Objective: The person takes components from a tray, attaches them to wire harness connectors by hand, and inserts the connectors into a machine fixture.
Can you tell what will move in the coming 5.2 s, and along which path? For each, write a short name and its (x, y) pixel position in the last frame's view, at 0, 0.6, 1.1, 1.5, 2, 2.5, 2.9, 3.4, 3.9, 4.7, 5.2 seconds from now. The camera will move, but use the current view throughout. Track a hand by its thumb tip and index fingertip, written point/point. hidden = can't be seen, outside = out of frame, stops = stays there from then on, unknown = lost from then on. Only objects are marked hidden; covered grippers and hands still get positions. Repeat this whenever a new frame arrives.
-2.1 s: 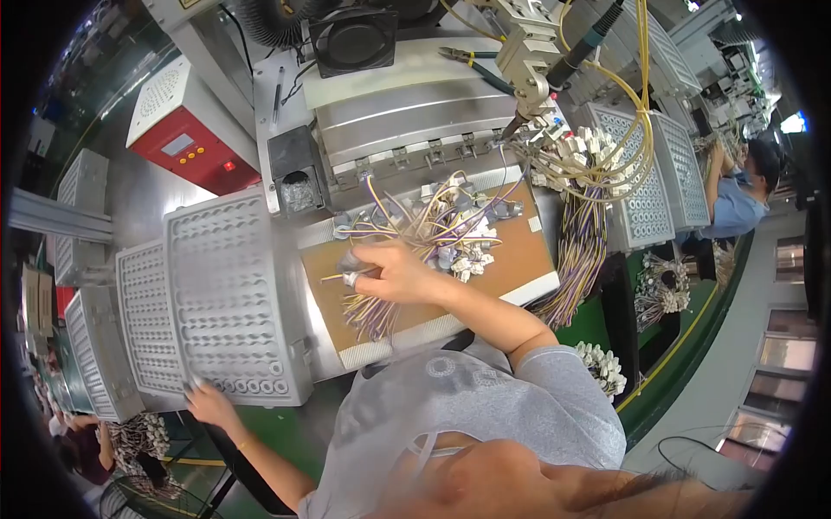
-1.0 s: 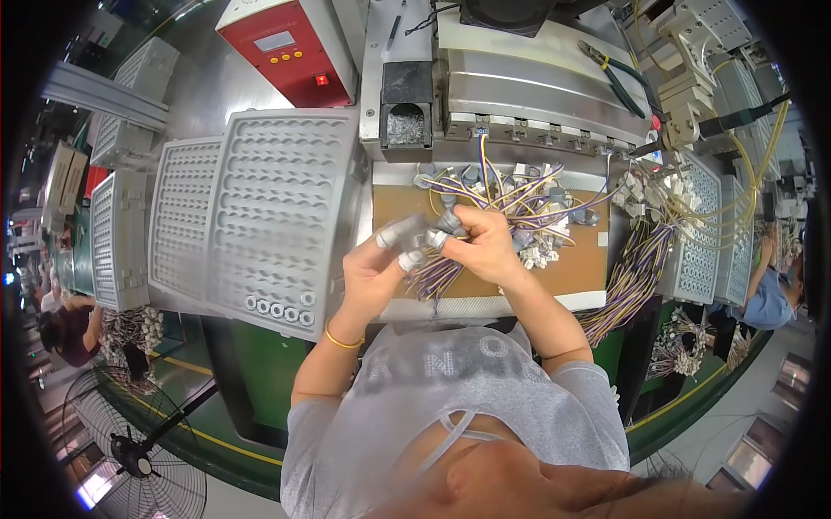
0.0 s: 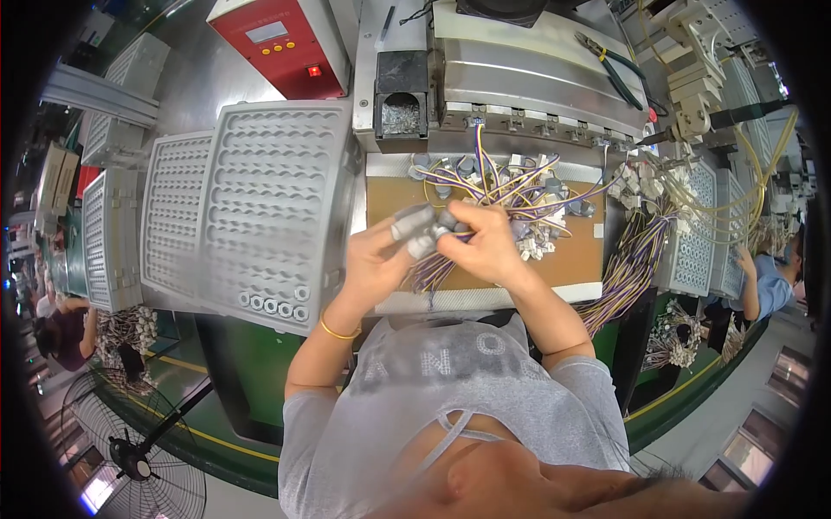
purple and yellow wire harness: (457, 232) (499, 202) (525, 168) (514, 166) (517, 154) stops
purple and yellow wire harness: hidden hidden hidden hidden (469, 235) (475, 224) (482, 230) (487, 235) (491, 236) (553, 177) (548, 162)
small round metal component: (435, 231) (490, 185) (520, 141) (516, 130) (516, 126) (516, 126) (516, 126) (516, 126) hidden hidden hidden
small round metal component: (244, 298) (244, 298) (244, 298) (244, 298) (244, 298) (238, 294) (436, 230) (462, 234) (467, 233) (561, 150) (553, 133)
left hand: (420, 243)/(425, 214) (444, 223)/(442, 204) (406, 249)/(421, 237) (387, 246)/(399, 227) (363, 245)/(355, 235) (244, 288)/(230, 275) (431, 240)/(426, 203) (446, 244)/(447, 211) (443, 235)/(452, 210) (442, 249)/(452, 236) (389, 252)/(400, 235)
right hand: (446, 230)/(456, 228) (496, 187)/(490, 177) (525, 152)/(527, 157) (518, 140)/(515, 143) (462, 237)/(455, 227) (473, 223)/(464, 212) (465, 232)/(466, 230) (471, 236)/(481, 231) (476, 232)/(488, 233) (558, 155)/(558, 164) (554, 145)/(547, 153)

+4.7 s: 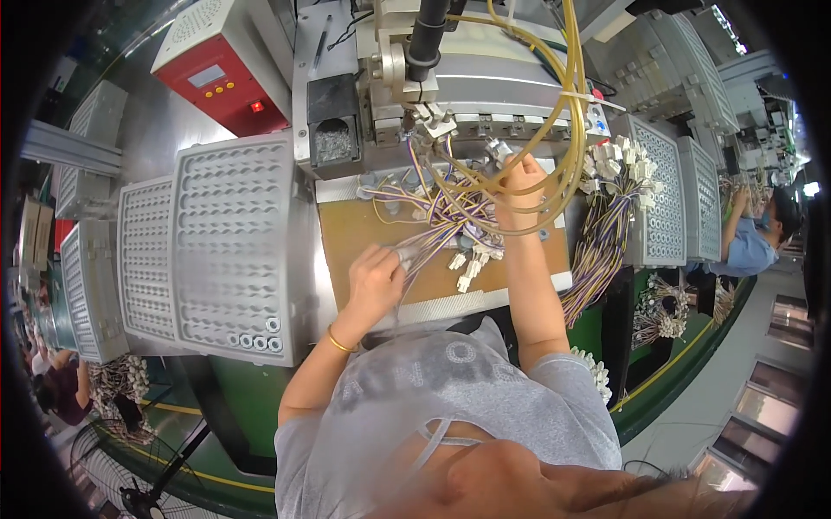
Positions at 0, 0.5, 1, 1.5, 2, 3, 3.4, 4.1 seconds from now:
purple and yellow wire harness: (493, 175) (487, 161) (488, 158) stops
purple and yellow wire harness: hidden hidden (424, 249) (427, 246) (430, 248) (472, 219) (521, 171) hidden
small round metal component: (495, 148) (487, 132) stops
small round metal component: (234, 339) (234, 339) (234, 339) (228, 328) (389, 255) (471, 207) (524, 144) hidden
left hand: (399, 264)/(406, 249) (345, 274)/(352, 257) (297, 277)/(292, 264) (248, 315)/(232, 302) (388, 265)/(380, 231) (422, 259)/(426, 232) (413, 264)/(414, 262) (358, 269)/(359, 250)
right hand: (499, 153)/(500, 161) (494, 143)/(488, 152) (411, 254)/(408, 246) (408, 249)/(408, 247) (410, 257)/(419, 252) (478, 210)/(475, 204) (536, 148)/(538, 163) (466, 226)/(464, 209)

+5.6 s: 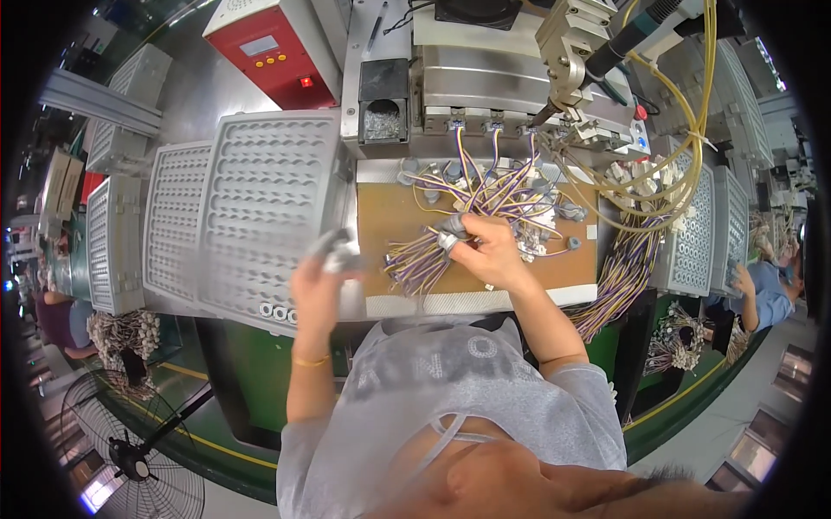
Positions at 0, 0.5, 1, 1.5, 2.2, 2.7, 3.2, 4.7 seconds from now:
purple and yellow wire harness: (465, 237) (465, 237) (471, 242) (460, 234) (584, 192) (576, 171) hidden (567, 160)
purple and yellow wire harness: hidden hidden hidden hidden hidden hidden (478, 240) (451, 242)
small round metal component: (340, 254) (429, 239) (441, 243) (435, 227) (603, 176) (591, 146) hidden (562, 135)
small round metal component: (266, 309) (266, 309) (266, 309) (266, 309) (266, 309) (266, 309) (266, 309) (416, 246)
left hand: (339, 258)/(336, 236) (426, 252)/(424, 218) (436, 259)/(434, 224) (427, 226)/(434, 211) (460, 244)/(469, 235) (423, 261)/(437, 250) (381, 250)/(385, 234) (415, 259)/(411, 224)
right hand: (449, 238)/(450, 234) (447, 241)/(450, 240) (458, 247)/(465, 242) (444, 242)/(446, 234) (603, 180)/(600, 187) (592, 145)/(585, 153) (474, 241)/(476, 231) (439, 246)/(442, 244)

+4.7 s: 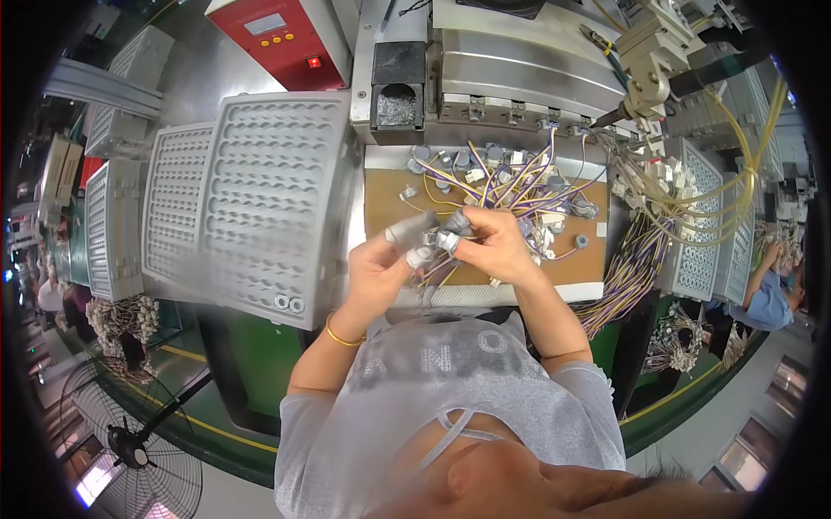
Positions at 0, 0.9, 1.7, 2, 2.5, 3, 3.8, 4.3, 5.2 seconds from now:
purple and yellow wire harness: (465, 236) (475, 245) (475, 234) (445, 285) (597, 199) (604, 184) (609, 161) stops
purple and yellow wire harness: hidden hidden hidden hidden hidden hidden hidden (487, 199) (460, 226)
small round metal component: (428, 239) (442, 248) (453, 228) (402, 301) (615, 179) (616, 156) (608, 138) stops
small round metal component: (282, 302) (282, 302) (282, 302) (282, 302) (282, 302) (282, 302) (282, 302) (282, 302) (422, 228)
left hand: (426, 252)/(423, 215) (436, 261)/(434, 225) (444, 241)/(450, 224) (454, 247)/(454, 235) (450, 247)/(456, 237) (376, 219)/(379, 201) (383, 247)/(384, 235) (258, 285)/(247, 271) (414, 238)/(412, 209)
right hand: (450, 238)/(453, 236) (459, 248)/(464, 241) (457, 235)/(453, 221) (417, 304)/(413, 278) (630, 175)/(625, 176) (633, 156)/(628, 149) (423, 239)/(425, 228) (475, 203)/(492, 198) (447, 228)/(446, 226)

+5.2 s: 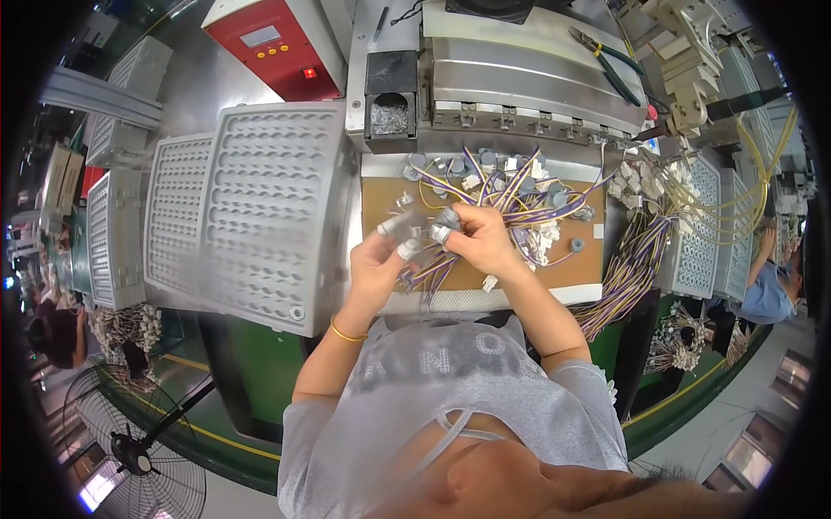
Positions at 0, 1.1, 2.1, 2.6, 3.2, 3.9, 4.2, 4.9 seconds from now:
purple and yellow wire harness: (457, 231) (532, 196) (468, 146) stops
purple and yellow wire harness: hidden hidden hidden (447, 235) (459, 229) (465, 237) (471, 243) (487, 233)
small round metal component: (419, 234) (533, 167) (469, 122) stops
small round metal component: (296, 313) (296, 313) (296, 313) (296, 313) (310, 267) (431, 240) (439, 246) (474, 220)
left hand: (413, 244)/(410, 215) (452, 257)/(457, 246) (383, 201)/(383, 185) (266, 283)/(259, 270) (316, 272)/(312, 254) (428, 257)/(425, 221) (433, 262)/(432, 227) (466, 232)/(472, 200)
right hand: (445, 233)/(444, 231) (521, 174)/(516, 161) (468, 181)/(472, 169) (435, 241)/(439, 234) (440, 236)/(440, 229) (452, 241)/(457, 239) (455, 243)/(462, 242) (482, 218)/(469, 205)

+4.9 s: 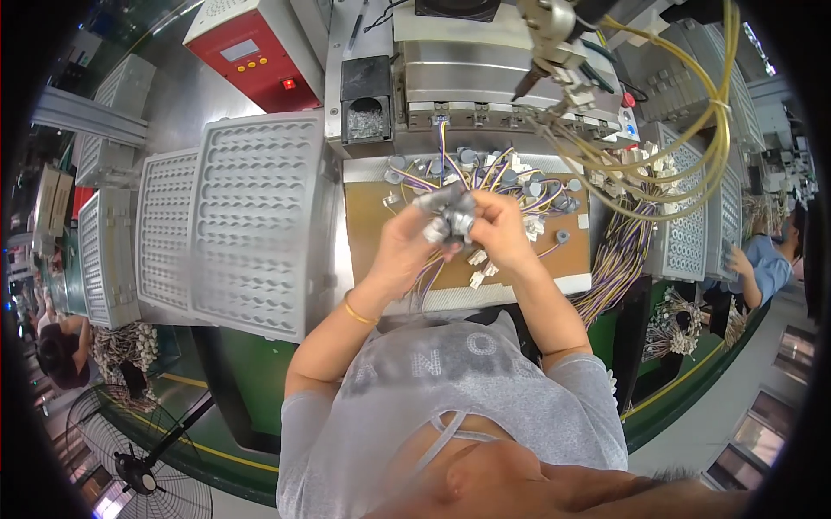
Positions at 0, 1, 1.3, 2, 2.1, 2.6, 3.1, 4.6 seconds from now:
gray plastic component tray: (257, 222) (257, 222) (257, 222) (257, 222) (250, 228) (161, 229) stops
purple and yellow wire harness: (467, 230) (488, 160) (483, 149) stops
purple and yellow wire harness: hidden hidden hidden (441, 239) (445, 237) (444, 229) (463, 223) (454, 232)
small round metal component: (454, 218) (486, 134) hidden hidden hidden hidden hidden hidden
left hand: (447, 230)/(451, 198) (418, 249)/(417, 249) (377, 256)/(379, 237) (311, 239)/(298, 230) (303, 240)/(288, 231) (181, 244)/(177, 233) (227, 192)/(218, 188) (405, 230)/(411, 216)
right hand: (461, 215)/(449, 203) (501, 142)/(498, 152) (432, 237)/(430, 227) (431, 245)/(430, 241) (437, 242)/(436, 239) (433, 239)/(433, 235) (446, 227)/(448, 223) (444, 238)/(440, 226)

